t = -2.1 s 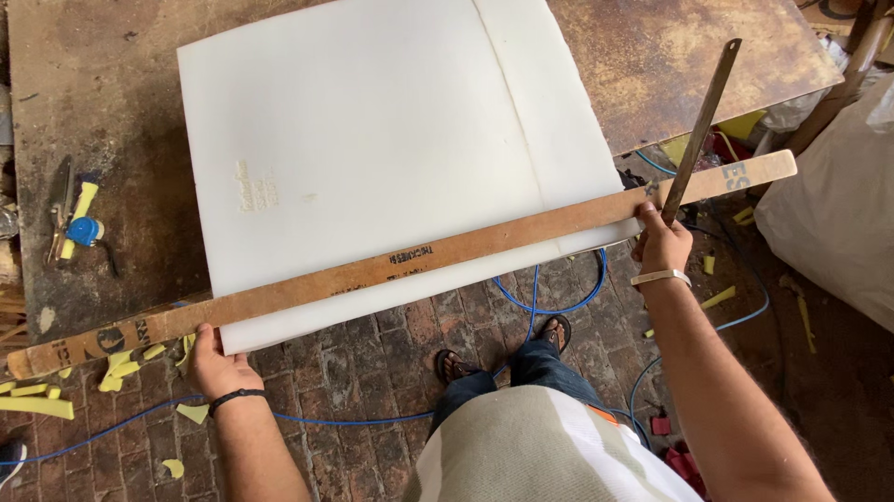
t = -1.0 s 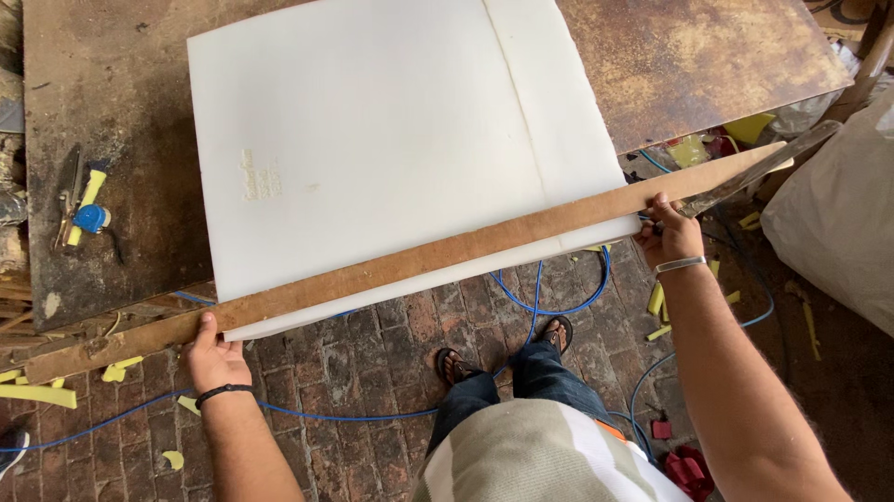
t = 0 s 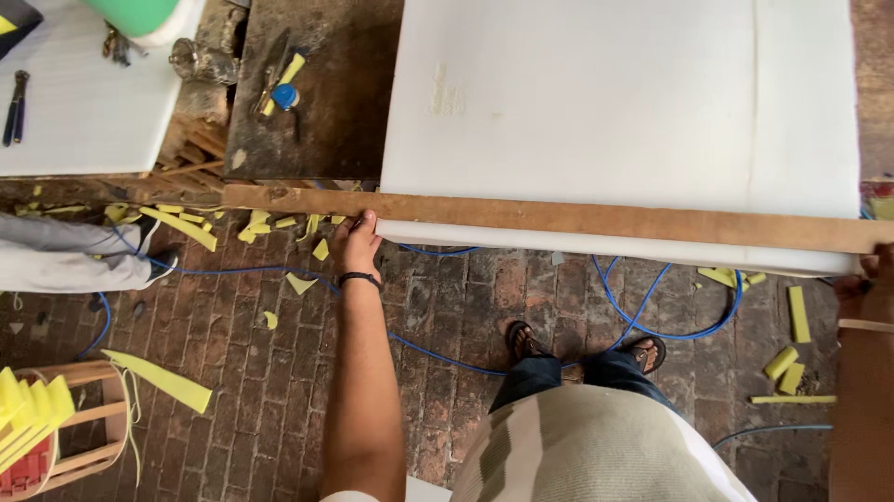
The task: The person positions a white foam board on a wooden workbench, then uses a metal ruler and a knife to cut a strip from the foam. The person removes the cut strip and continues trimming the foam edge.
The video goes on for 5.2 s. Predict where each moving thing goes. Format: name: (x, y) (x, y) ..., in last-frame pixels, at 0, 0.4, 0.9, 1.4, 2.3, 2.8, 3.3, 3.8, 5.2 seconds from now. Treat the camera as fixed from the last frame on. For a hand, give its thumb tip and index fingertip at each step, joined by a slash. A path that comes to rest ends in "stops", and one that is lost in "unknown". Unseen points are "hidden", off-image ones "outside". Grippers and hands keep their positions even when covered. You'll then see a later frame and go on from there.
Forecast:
long wooden straightedge: (573, 219) (563, 221) (560, 217) (558, 217) (518, 217) (538, 207) (538, 207) (563, 208) (557, 216)
long metal cutting blade: hidden hidden hidden hidden outside outside (501, 250) hidden (690, 231)
left hand: (367, 213)/(364, 209) (366, 215)/(364, 215) (364, 211)/(361, 213) (361, 212)/(358, 212) (350, 217)/(348, 217) (343, 222)/(327, 227) (476, 175)/(470, 156) (477, 181)/(479, 179) (549, 211)/(491, 188)
right hand: (871, 242)/(856, 246) (854, 237)/(843, 243) (849, 236)/(842, 244) (869, 243)/(864, 253) (853, 236)/(845, 247) outside/(877, 286) (562, 260)/(551, 250) (485, 229)/(484, 228) (735, 237)/(700, 225)

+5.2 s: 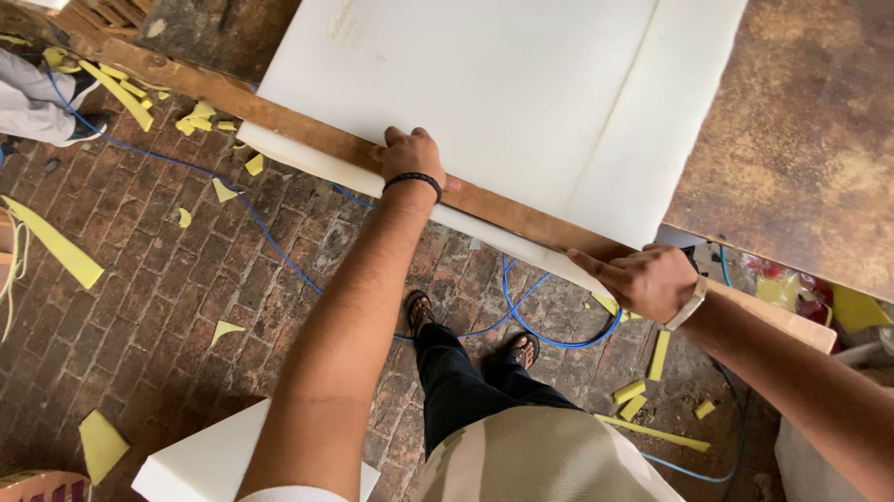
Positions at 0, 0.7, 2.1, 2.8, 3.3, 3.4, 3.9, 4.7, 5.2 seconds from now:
long wooden straightedge: (458, 195) (454, 195) (460, 107) stops
long metal cutting blade: (562, 252) (740, 360) (315, 158) (306, 175) (310, 180) (331, 187) (334, 182) (365, 181) (361, 183)
left hand: (458, 189)/(411, 145) (453, 206)/(440, 152) (326, 182)/(323, 186) (320, 190)/(322, 196) (314, 194)/(315, 198) (309, 195)/(311, 198) (308, 207)/(310, 211) (306, 230)/(310, 234) (304, 250)/(308, 254)
right hand: (597, 273)/(570, 250) (813, 416)/(784, 379) (361, 173)/(348, 160) (334, 182)/(322, 173) (342, 190)/(343, 180) (359, 194)/(357, 182) (361, 187)/(360, 179) (399, 180)/(397, 174) (387, 185)/(384, 176)

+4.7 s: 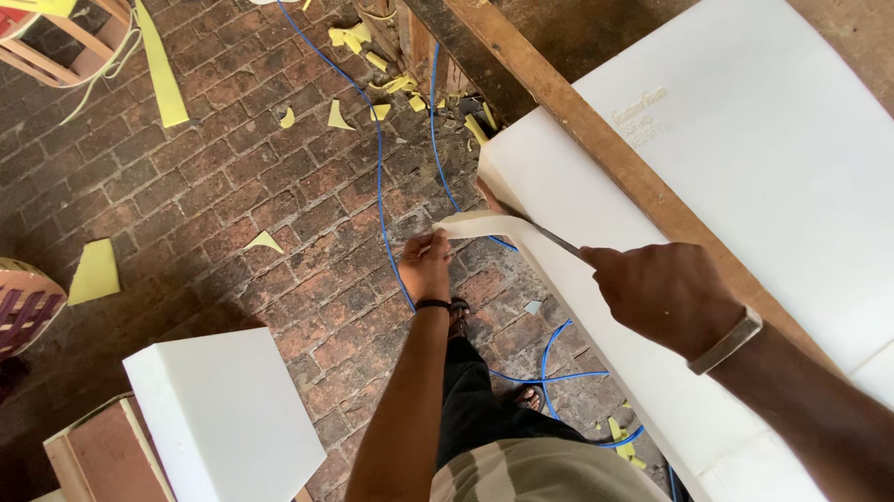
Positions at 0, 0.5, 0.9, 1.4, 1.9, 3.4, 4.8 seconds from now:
long metal cutting blade: (559, 241) (563, 247) (581, 262) (576, 267) (568, 252) (627, 300) (650, 333)
white foam strip: (587, 335) (587, 331) (592, 328) (596, 330) (586, 306) (578, 280) (593, 288)
left hand: (442, 231)/(440, 236) (429, 248)/(429, 254) (419, 263)/(418, 269) (411, 266)/(411, 270) (554, 243)/(552, 258) (510, 257)/(513, 276) (604, 293)/(602, 310)
right hand: (602, 267)/(593, 253) (595, 270)/(587, 253) (614, 280)/(607, 271) (607, 280)/(597, 273) (601, 279)/(596, 265) (667, 332)/(651, 310) (674, 357)/(656, 326)

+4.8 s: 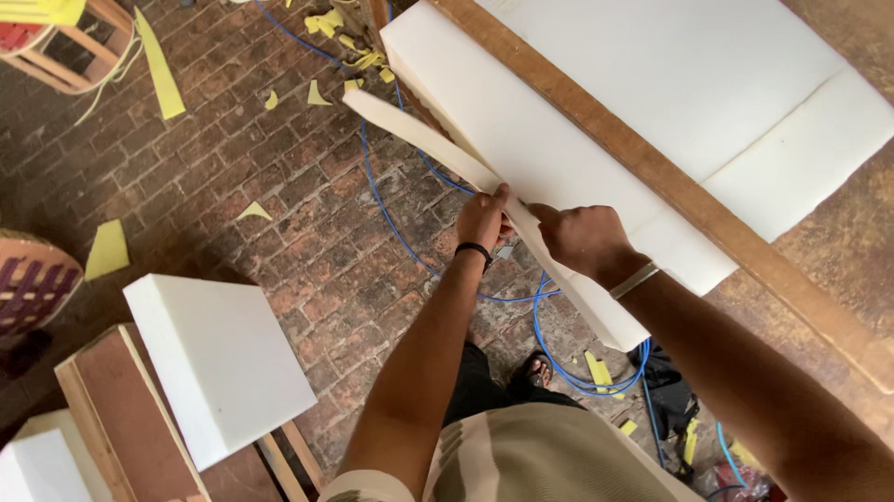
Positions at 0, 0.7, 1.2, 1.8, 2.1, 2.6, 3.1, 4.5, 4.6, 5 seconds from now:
long metal cutting blade: (525, 205) (553, 231) (572, 255) (563, 236) (591, 254) (589, 261) (589, 266) (639, 304) (663, 327) (666, 327)
white foam strip: (492, 184) (497, 203) (500, 218) (486, 220) (482, 222) (475, 226) (474, 231) stops
left hand: (499, 186)/(504, 207) (494, 205)/(499, 216) (484, 215)/(491, 230) (478, 217)/(487, 230) (474, 218)/(484, 229) (465, 219)/(475, 227) (458, 222)/(469, 230) (443, 224)/(452, 230) (443, 225)/(450, 229) (439, 224)/(445, 228)
right hand: (545, 224)/(532, 201) (598, 264)/(576, 239) (618, 288)/(593, 258) (602, 265)/(583, 241) (629, 285)/(607, 258) (631, 291)/(609, 264) (637, 303)/(608, 273) (676, 347)/(658, 314) (697, 371)/(675, 337) (703, 371)/(675, 334)

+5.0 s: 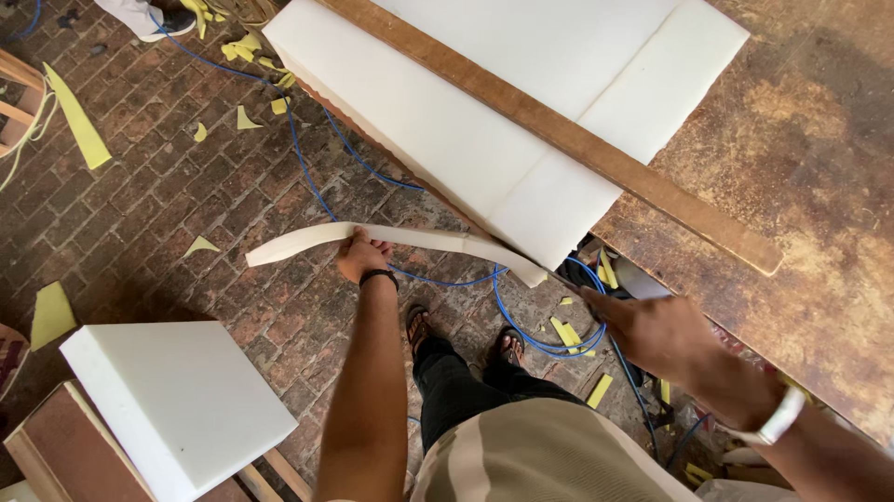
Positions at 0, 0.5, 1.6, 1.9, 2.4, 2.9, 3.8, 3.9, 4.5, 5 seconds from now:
long metal cutting blade: (562, 280) (543, 267) (562, 274) (587, 283) (548, 258) (544, 256) (578, 297) (628, 343) (539, 302) (480, 249)
white foam strip: (391, 234) (426, 233) (469, 233) (475, 234) (478, 237) (474, 237) (470, 248) (465, 253) (419, 277) (445, 283)
left hand: (355, 230)/(364, 233) (500, 239)/(501, 265) (491, 249)/(493, 265) (491, 249)/(495, 263) (487, 249)/(492, 263) (486, 250)/(491, 263) (464, 259)/(471, 268) (459, 259)/(465, 268) (392, 274)/(402, 277) (395, 269)/(403, 279)
right hand: (598, 314)/(572, 285) (568, 289)/(559, 267) (610, 313)/(623, 321) (642, 336)/(646, 323) (594, 302)/(593, 293) (580, 288)/(580, 277) (607, 328)/(612, 324) (641, 364)/(637, 354) (582, 360)/(582, 350) (477, 344)/(482, 342)

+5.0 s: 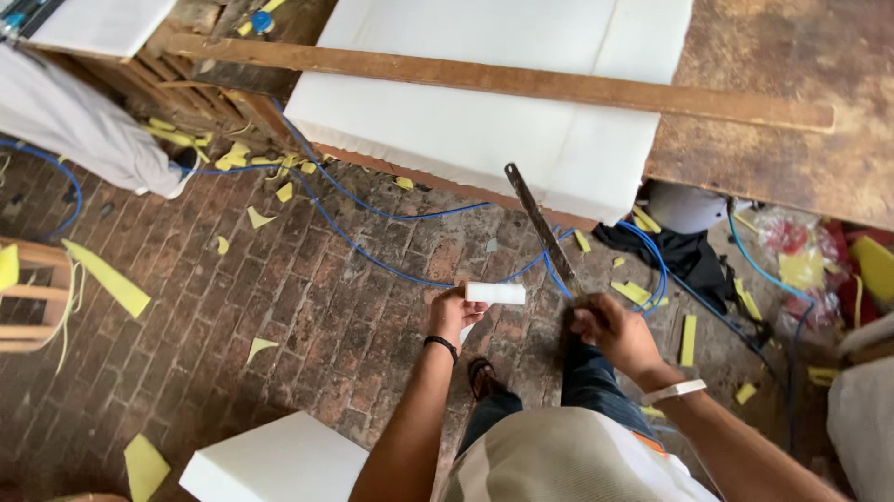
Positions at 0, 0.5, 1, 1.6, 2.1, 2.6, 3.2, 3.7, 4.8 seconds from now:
long metal cutting blade: (542, 231) (625, 222) (883, 227) outside (615, 224) (600, 207) (600, 195) (601, 197) (585, 247)
white foam strip: (492, 296) (581, 285) (700, 335) (721, 342) (716, 367) stops
left hand: (466, 287)/(476, 293) (554, 279)/(564, 290) (583, 259)/(588, 253) (654, 283)/(663, 270) (584, 164)/(600, 112) stops
right hand: (580, 314)/(582, 311) (614, 301)/(616, 305) (802, 325)/(814, 331) (816, 314)/(812, 312) (590, 249)/(593, 239) (574, 208)/(578, 213) (573, 204)/(574, 207) (571, 205)/(572, 212) (553, 286)/(549, 282)

